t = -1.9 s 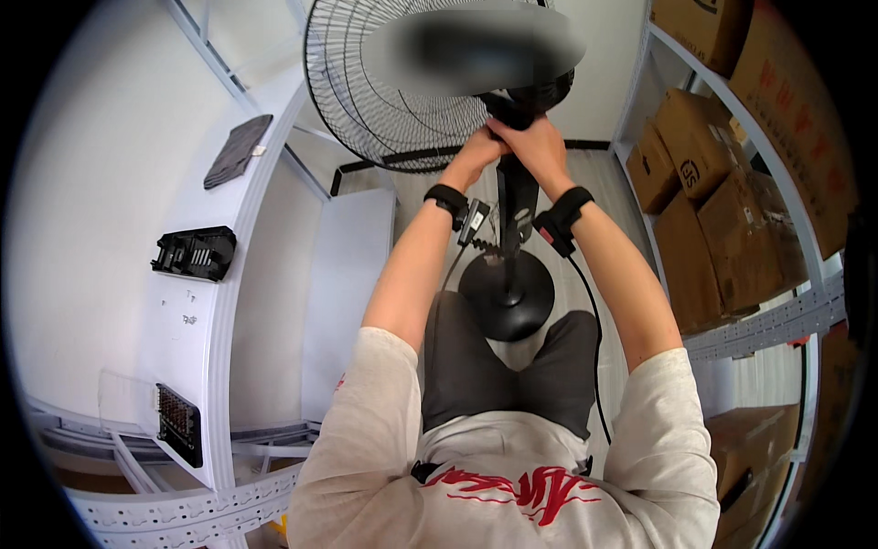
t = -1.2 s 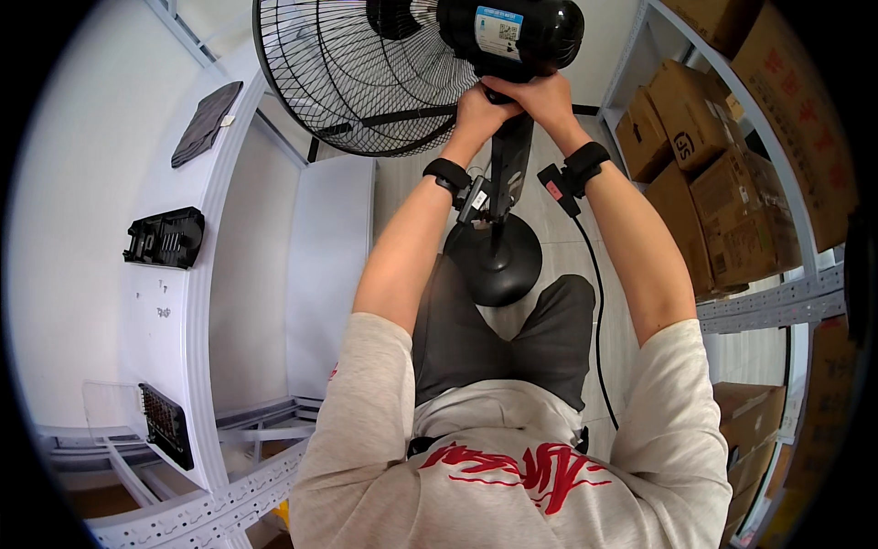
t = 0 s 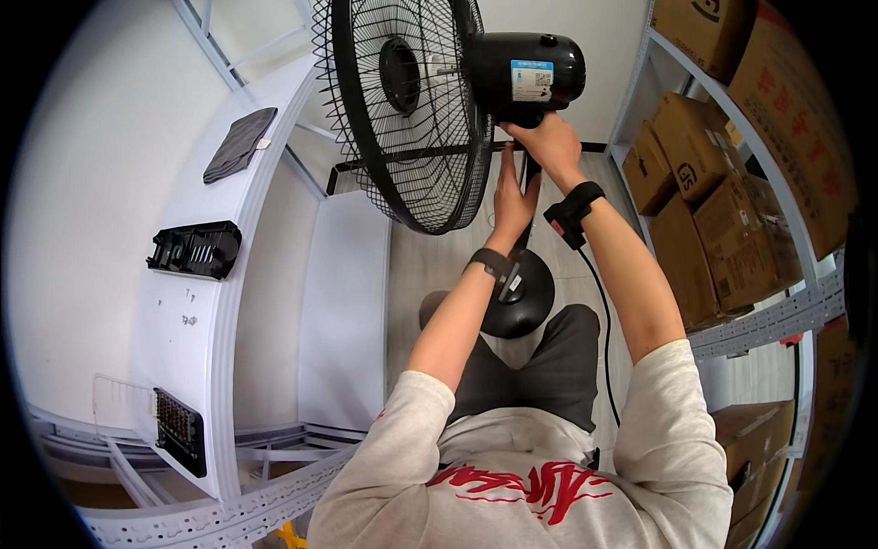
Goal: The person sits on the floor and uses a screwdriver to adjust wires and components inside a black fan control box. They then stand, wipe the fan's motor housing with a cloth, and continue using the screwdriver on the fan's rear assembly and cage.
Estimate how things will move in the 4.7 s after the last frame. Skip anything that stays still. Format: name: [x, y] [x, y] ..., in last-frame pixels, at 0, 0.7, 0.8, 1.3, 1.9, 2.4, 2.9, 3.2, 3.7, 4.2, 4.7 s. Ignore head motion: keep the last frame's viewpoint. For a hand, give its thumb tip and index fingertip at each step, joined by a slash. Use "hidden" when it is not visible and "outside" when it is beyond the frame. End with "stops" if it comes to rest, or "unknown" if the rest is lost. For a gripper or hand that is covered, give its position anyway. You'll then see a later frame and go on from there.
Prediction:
black pedestal fan: [501, 80] [506, 92] [499, 97] [485, 132] [466, 138] [485, 153] [479, 141] [515, 51] [521, 64] [523, 70] [517, 97]
red and black screwdriver: hidden hidden hidden hidden hidden hidden [591, 118] [647, 47] [686, 38] [653, 48] [711, 102]
round wire front fan grille: [397, 75] [401, 82] [391, 86] [374, 116] [408, 172] [467, 209] [454, 206] [433, 186] [485, 91] [488, 95] [481, 139]
black plastic grille retaining ring: [377, 117] [358, 110] [343, 119] [328, 131] [407, 185] [467, 220] [460, 187] [445, 166] [491, 73] [492, 74] [488, 101]
left hand: [540, 180]/[510, 145] [426, 181]/[452, 187] [425, 183]/[459, 196] [407, 212]/[449, 207] [421, 213]/[461, 208] [443, 228]/[476, 225] [440, 232]/[463, 233] [295, 150]/[283, 157] [523, 20]/outside [515, 25]/outside [570, 26]/outside
right hand: [508, 129]/[536, 130] [514, 134]/[532, 123] [509, 136]/[523, 128] [506, 139]/[517, 127] [505, 144]/[492, 124] [524, 156]/[510, 142] [580, 121]/[583, 126] [641, 31]/[642, 46] [727, 56]/[704, 51] [701, 67]/[672, 64] [751, 127]/[730, 119]

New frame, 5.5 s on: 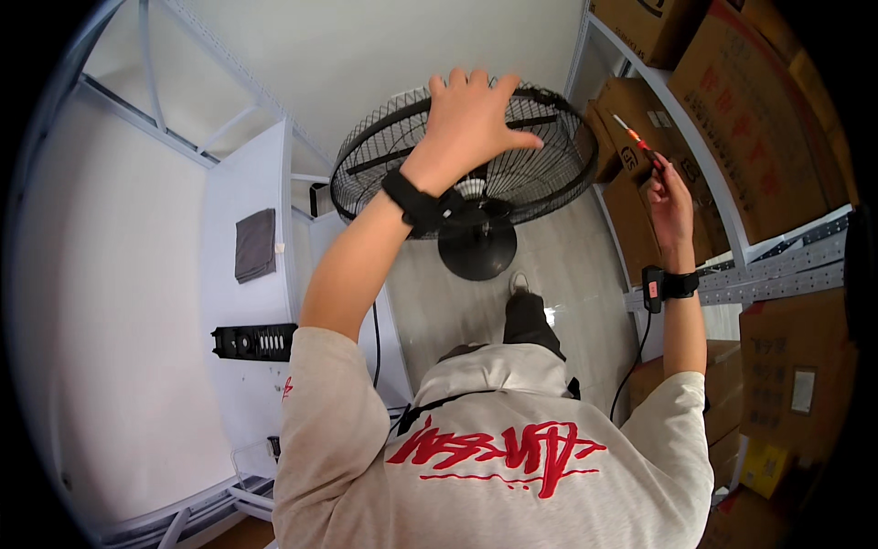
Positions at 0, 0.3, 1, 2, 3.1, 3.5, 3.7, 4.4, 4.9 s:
black pedestal fan: [476, 172] [499, 163] [497, 170] [495, 180] [492, 178] [493, 175] [492, 175] [482, 179] [460, 171]
red and black screwdriver: [642, 145] [591, 121] [579, 150] [574, 144] [574, 149] stops
round wire front fan grille: [469, 199] [479, 198] [470, 199] [474, 210] [473, 210] [472, 210] [473, 211] [468, 216] [460, 221]
black plastic grille retaining ring: [464, 158] [470, 169] [467, 181] [465, 176] [462, 180] [465, 182] [466, 181] [461, 188] [455, 189]
left hand: [535, 143]/[513, 81] [534, 155]/[517, 88] [561, 147]/[551, 110] [545, 136]/[537, 123] [546, 138]/[533, 128] [545, 142]/[535, 126] [542, 143]/[532, 126] [553, 140]/[547, 130] [551, 143]/[545, 136]
right hand: [672, 167]/[656, 154] [634, 132]/[612, 124] [625, 151]/[601, 148] [616, 157]/[597, 148] [605, 160]/[594, 147] [600, 147]/[587, 159] [596, 150]/[593, 165] [607, 143]/[599, 148] [601, 153]/[595, 160]

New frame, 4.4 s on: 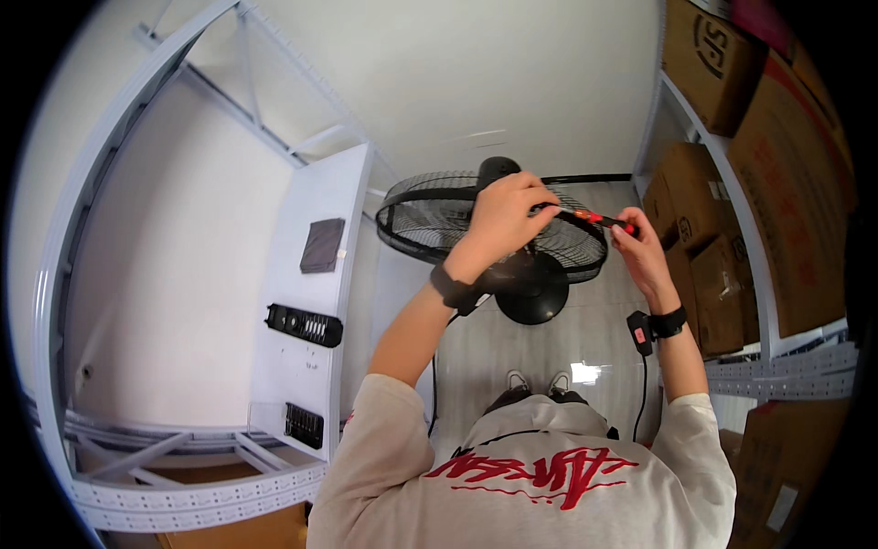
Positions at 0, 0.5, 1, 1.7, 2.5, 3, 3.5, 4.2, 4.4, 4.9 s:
black pedestal fan: [508, 233] [492, 223] [507, 236] [511, 232] stops
right hand: [623, 215]/[615, 218] [618, 224]/[612, 229] [622, 222]/[613, 229] [622, 222]/[613, 225] [618, 220]/[614, 219] [606, 232]/[604, 234] [608, 232]/[607, 234] [618, 216]/[610, 221] [613, 225]/[606, 228] [609, 232]/[609, 222]

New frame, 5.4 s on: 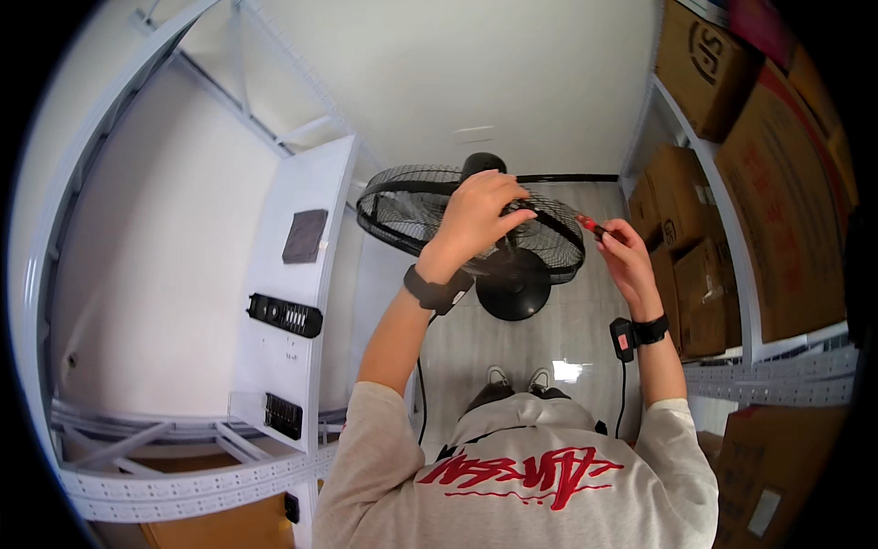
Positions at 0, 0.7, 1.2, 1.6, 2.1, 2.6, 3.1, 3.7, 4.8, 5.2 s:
black pedestal fan: [491, 228] [470, 194] stops
red and black screwdriver: [587, 224] [448, 268] [390, 283] [397, 293] [452, 232] [653, 308] [692, 353] [708, 350] [702, 378] [705, 377]
gray cloth: [305, 236] [305, 236] [321, 231] [308, 233] [313, 190] [608, 292] [676, 323] [729, 308] [742, 326] [746, 321]
round wire front fan grille: [471, 261] [442, 245] stops
black plastic grille retaining ring: [469, 231] [452, 224] stops
left hand: [534, 215]/[525, 195] [322, 181]/[312, 173] [307, 233]/[300, 237] [295, 245]/[298, 246] [262, 206]/[267, 182] [596, 265]/[616, 247] [669, 308]/[688, 291] [728, 282]/[745, 300] [731, 327]/[744, 326] [733, 315]/[746, 314]
right hand: [606, 237]/[606, 229] [462, 262]/[453, 264] [395, 280]/[396, 283] [404, 296]/[405, 295] [433, 254]/[441, 247] [661, 307]/[642, 307] [687, 340]/[686, 348] [703, 331]/[700, 341] [703, 366]/[698, 362] [707, 364]/[702, 360]

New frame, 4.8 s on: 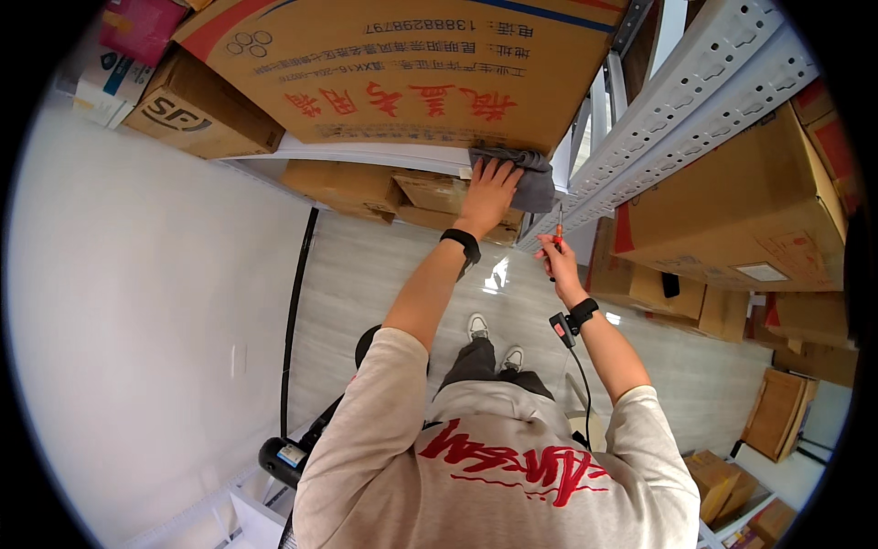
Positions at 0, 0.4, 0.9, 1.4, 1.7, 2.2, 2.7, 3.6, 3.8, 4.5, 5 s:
black pedestal fan: [295, 456] [295, 456] [295, 456] [295, 456] [295, 456] [323, 441] [335, 444] [337, 441] [338, 444] stops
red and black screwdriver: [557, 239] [557, 237] [516, 212] [370, 354] [368, 381] [417, 355] [422, 362] [417, 355] [417, 349] [430, 358] [432, 361]
round wire front fan grille: [359, 517] [359, 517] [359, 517] [359, 517] [359, 517] [373, 479] [388, 479] stops
black plastic grille retaining ring: [340, 503] [340, 503] [340, 503] [340, 503] [340, 503] [339, 462] [352, 463] [360, 461] [362, 460] [373, 469] [364, 466]
left hand: [513, 190]/[518, 170] [502, 190]/[507, 171] [454, 201]/[455, 173] [303, 399]/[264, 387] [273, 532]/[249, 528] [297, 527]/[296, 503] [314, 528]/[312, 507] [323, 533]/[319, 515] [330, 529]/[328, 516] [338, 536]/[340, 526] [326, 535]/[326, 523]
right hand: [545, 236]/[538, 237] [544, 232]/[537, 233] [501, 212]/[493, 213] [358, 369]/[351, 369] [355, 396]/[350, 391] [401, 354]/[400, 348] [412, 362]/[411, 363] [412, 366]/[405, 354] [411, 361]/[402, 349] [426, 369]/[418, 357] [424, 370]/[416, 357]

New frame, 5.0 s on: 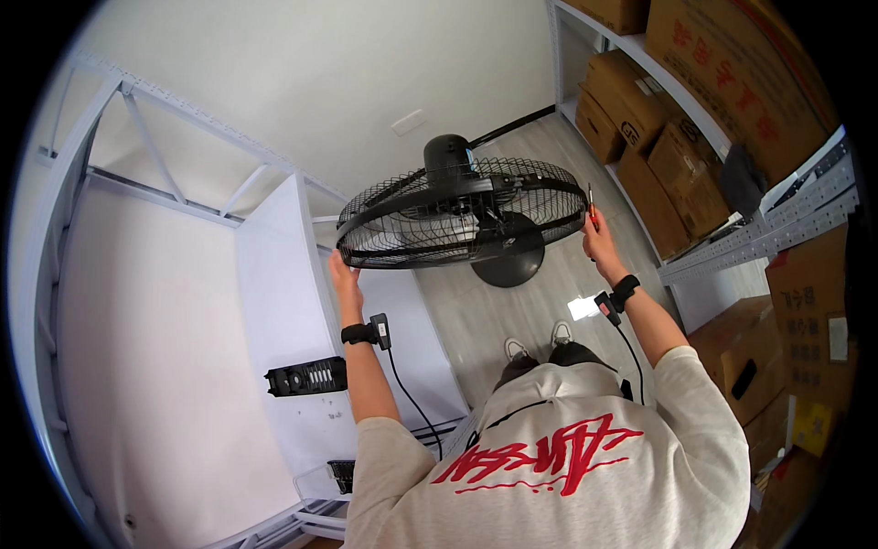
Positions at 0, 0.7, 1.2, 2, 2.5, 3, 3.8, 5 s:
black pedestal fan: [458, 196] [464, 190] [463, 193] [464, 179] [458, 177] [454, 176] [455, 183] [454, 184]
red and black screwdriver: [593, 215] [600, 215] [601, 235] [593, 204] [586, 193] [577, 192] [554, 220] [536, 201]
round wire front fan grille: [466, 244] [470, 252] [463, 252] [466, 230] [464, 225] [458, 223] [456, 232] [453, 312]
black plastic grille retaining ring: [462, 222] [465, 220] [459, 226] [463, 201] [470, 193] [469, 196] [465, 211] [469, 240]
left hand: [333, 250]/[343, 246] [336, 240]/[346, 232] [330, 235]/[344, 232] [410, 195]/[381, 158] [446, 213]/[415, 149] [384, 241]/[326, 206] [373, 249]/[331, 222] [367, 258]/[336, 235]
right hand: [584, 212]/[583, 205] [593, 214]/[589, 213] [594, 235]/[592, 230] [585, 204]/[585, 200] [579, 199]/[584, 188] [573, 196]/[568, 168] [565, 222]/[568, 198] [538, 203]/[536, 189]

